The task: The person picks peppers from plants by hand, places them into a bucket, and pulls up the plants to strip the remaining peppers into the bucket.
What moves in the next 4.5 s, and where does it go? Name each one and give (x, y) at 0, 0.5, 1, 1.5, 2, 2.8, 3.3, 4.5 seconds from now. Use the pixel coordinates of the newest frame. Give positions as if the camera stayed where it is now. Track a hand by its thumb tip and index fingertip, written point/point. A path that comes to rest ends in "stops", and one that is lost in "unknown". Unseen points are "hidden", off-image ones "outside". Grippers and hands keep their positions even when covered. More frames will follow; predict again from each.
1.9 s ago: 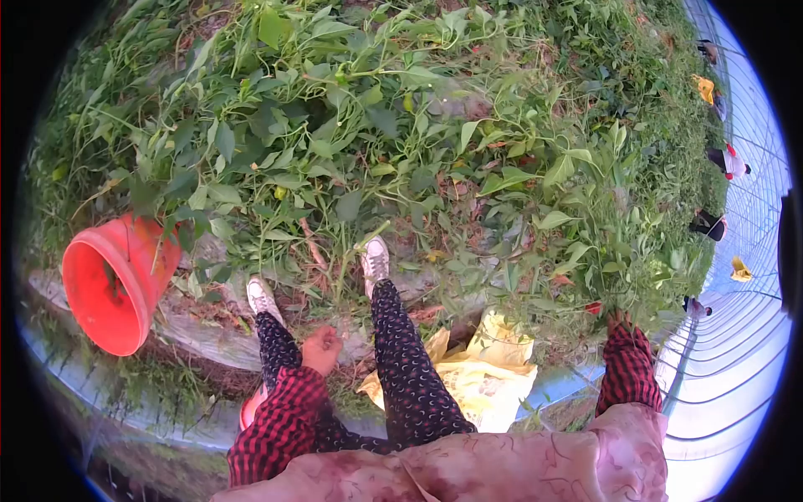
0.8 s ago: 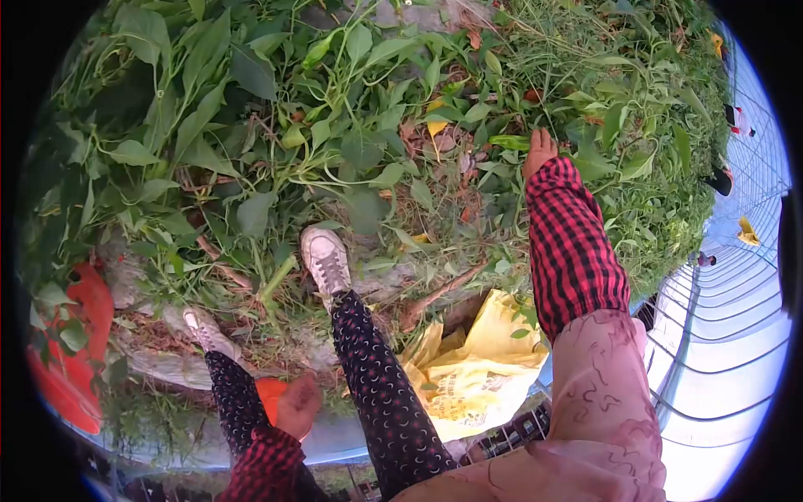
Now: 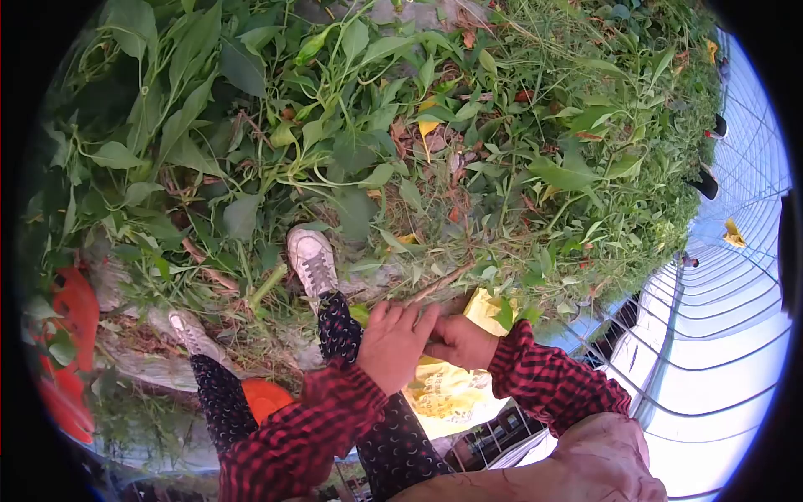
long green pepper: (364, 316) (436, 328) (453, 337) (459, 336) (454, 348) (410, 340) (404, 328) (101, 475)
plump green pepper: hidden hidden hidden hidden (549, 118) (449, 251) (388, 315) hidden
uprooted plant with green and red peppers: (220, 138) (220, 138) (220, 138) (220, 138) (220, 138) (220, 138) (220, 138) (203, 140)
left hand: (418, 340)/(428, 304) (452, 336)/(447, 324) (465, 348)/(459, 334) (471, 349)/(466, 334) (462, 361)/(458, 344) (427, 346)/(419, 325) (416, 333)/(408, 315) unknown
right hand: (431, 349)/(431, 335) (583, 128)/(588, 123) (554, 130)/(553, 121) (548, 134)/(544, 118) (553, 112)/(558, 111) (440, 264)/(450, 242) (427, 340)/(429, 317) (207, 278)/(212, 257)

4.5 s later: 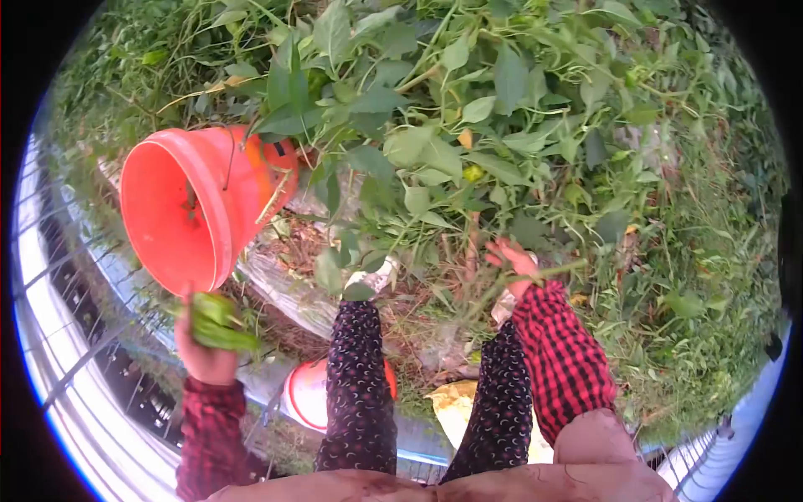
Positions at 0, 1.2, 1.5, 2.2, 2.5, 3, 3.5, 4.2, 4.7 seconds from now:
uprooted plant with green and red peppers: (470, 144) (572, 121) (653, 170) (664, 270) (632, 280) (606, 276) (568, 311) (562, 359) (531, 359)
handful of green peppers: hidden hidden hidden (559, 85) (542, 156) (549, 191) (483, 284) (490, 431) hidden
left hand: (191, 309)/(200, 281) (394, 409)/(393, 391) (406, 401)/(402, 386) (548, 208)/(543, 174) (601, 189)/(589, 128) (584, 224)/(574, 177) (498, 301)/(496, 276) (519, 407)/(520, 365) (467, 408)/(462, 389)
right hand: (495, 248)/(493, 236) (581, 284)/(568, 273) (660, 349)/(651, 339) (627, 432)/(608, 430) (602, 415)/(587, 417) (583, 399)/(569, 401) (619, 348)/(629, 339) (542, 398)/(528, 364) (513, 395)/(515, 367)

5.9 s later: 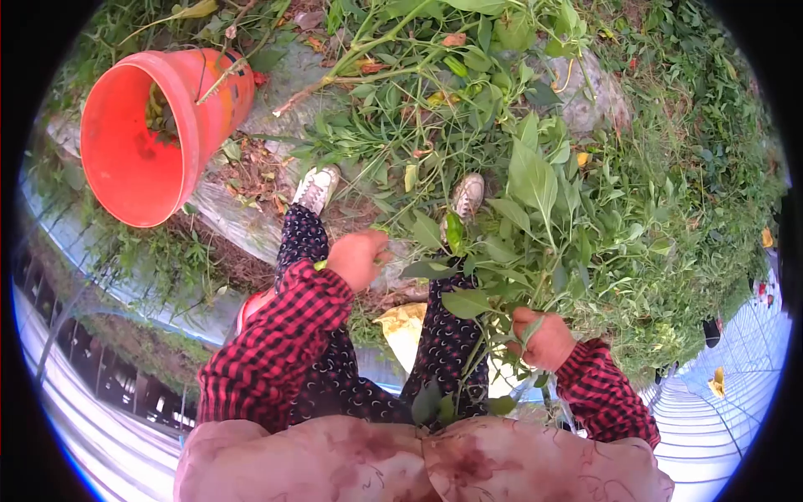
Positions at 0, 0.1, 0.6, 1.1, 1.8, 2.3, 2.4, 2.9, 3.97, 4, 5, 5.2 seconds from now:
uprooted plant with green and red peppers: (514, 257) (521, 263) (540, 262) (519, 244) (633, 293) (639, 324) (639, 335) (678, 389) (650, 374) (651, 370) (628, 314) (612, 265)
handful of green peppers: (324, 265) (361, 246) (376, 274) (392, 303) (296, 252) (121, 182) (133, 160) hidden hidden hidden hidden hidden
curved green pepper: hidden hidden hidden hidden hidden hidden hidden hidden hidden hidden (646, 405) (606, 350)
wrinkled green pepper: hidden hidden hidden hidden (591, 189) (565, 230) (567, 246) (647, 219) (609, 178) (610, 181) hidden hidden
left hand: (380, 257)/(384, 247) (416, 247)/(428, 232) (463, 295)/(472, 278) (466, 325)/(472, 314) (301, 243)/(291, 203) (98, 189)/(86, 166) (117, 171)/(105, 146) (474, 241)/(496, 182) (628, 260)/(633, 229) (637, 247)/(643, 214) (561, 349)/(552, 350) (591, 358)/(581, 363)
right hand: (515, 344)/(520, 336) (516, 353)/(522, 345) (532, 349)/(528, 328) (502, 335)/(502, 321) (633, 396)/(637, 391) (630, 436)/(636, 427) (629, 447)/(636, 438) outside/(635, 498) (603, 488)/(608, 485) (603, 485)/(608, 483) (638, 416)/(648, 386) (596, 365)/(610, 326)

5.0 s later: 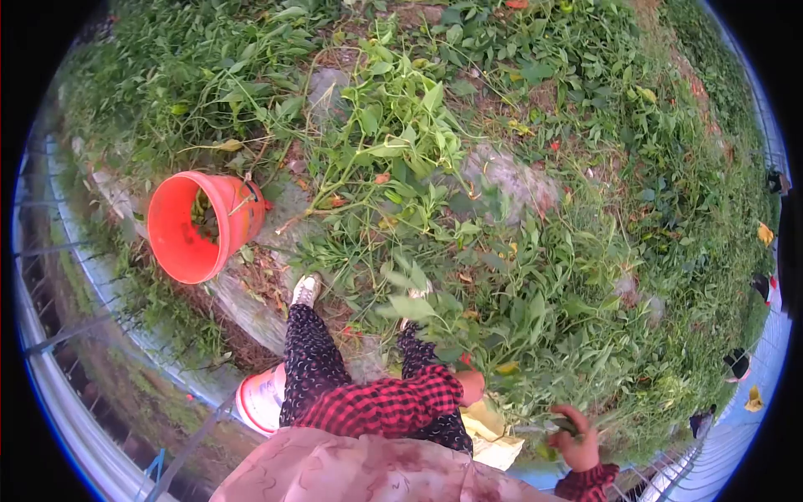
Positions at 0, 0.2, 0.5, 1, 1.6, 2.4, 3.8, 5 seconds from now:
uprooted plant with green and red peppers: (514, 345) (492, 310) (487, 291) (475, 277) stops
curved green pepper: (565, 425) (500, 379) (457, 348) (373, 283) (255, 273) hidden hidden hidden
wrinkled green pepper: hidden hidden hidden (314, 311) (240, 300) hidden hidden hidden
left hand: (477, 393)/(471, 396) (486, 387)/(480, 394) (458, 368)/(456, 370) (328, 279)/(340, 285) (243, 277)/(257, 281) (277, 297)/(283, 296) (366, 330)/(369, 331) (358, 326)/(361, 324)
right hand: (559, 439)/(560, 407) (497, 396)/(493, 355) (481, 356)/(483, 337) (388, 225)/(378, 239) (374, 274)/(373, 284) (402, 354)/(407, 352) (491, 369)/(495, 367) (454, 385)/(446, 372)

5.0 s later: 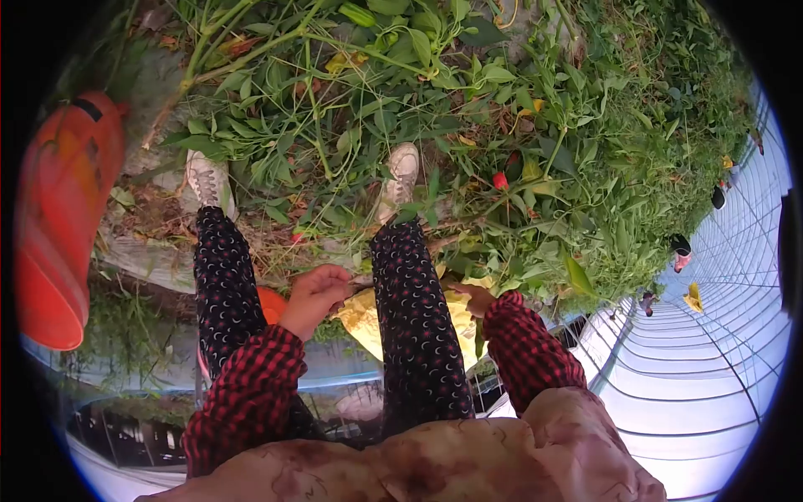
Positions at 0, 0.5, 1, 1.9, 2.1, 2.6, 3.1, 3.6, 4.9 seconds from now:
uprooted pale green pepper plant: (307, 19) (307, 19) outside (529, 13) (572, 22) (683, 9) hidden hidden outside
small green pepper: hidden (297, 280) (288, 266) (218, 398) (166, 468) outside hidden hidden hidden
left hand: (345, 289)/(348, 281) (338, 293)/(341, 283) (317, 279)/(317, 274) (257, 396)/(250, 382) (209, 462)/(199, 455) outside unknown
right hand: (475, 304)/(458, 284) (267, 219)/(248, 191) (164, 39)/(200, 46) (636, 297)/(635, 296) (653, 375)/(654, 374) (663, 491)/(661, 490) outside outside (550, 478)/(560, 469)

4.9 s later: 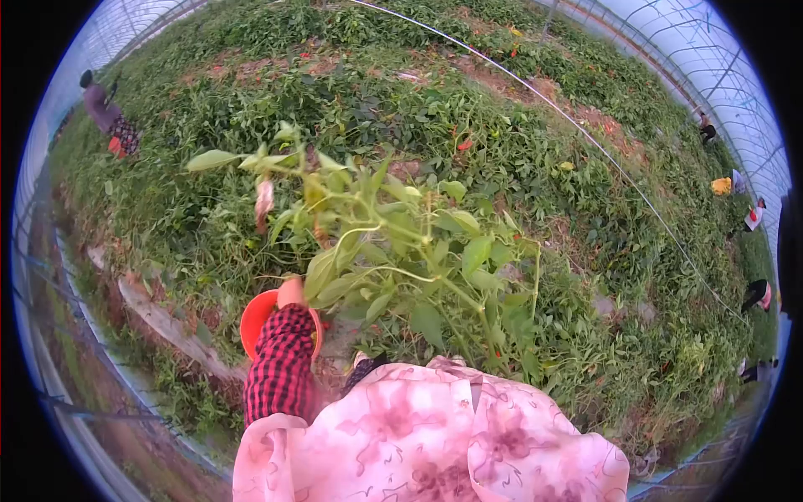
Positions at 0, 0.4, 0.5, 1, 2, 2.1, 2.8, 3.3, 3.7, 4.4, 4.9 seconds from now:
orange plastic bucket: (276, 326) (276, 326) (276, 326) (276, 326) (273, 333) (265, 345) (229, 423) (182, 383) (151, 348) (154, 315) (159, 322)
uprooted pale green pepper plant: (408, 257) (560, 272) (563, 284) (483, 316) (439, 325) (433, 326) (385, 308) hidden hidden hidden hidden
slender green pepper: hidden (335, 378) (338, 386) (311, 378) hidden hidden hidden hidden hidden hidden hidden
left hand: (308, 284)/(305, 281) (326, 358)/(324, 358) (329, 366)/(327, 366) (295, 373)/(299, 376) (272, 371)/(273, 368) (262, 384)/(266, 382) (239, 456)/(245, 451) (183, 412)/(189, 406) (149, 374)/(155, 371) (156, 335)/(159, 333) (166, 340)/(173, 349)
right hand: (524, 402)/(528, 396) (550, 406)/(554, 400) (547, 401)/(551, 395) (524, 378)/(524, 372) (462, 395)/(466, 392) (460, 394)/(464, 392) (395, 350)/(395, 348) unknown

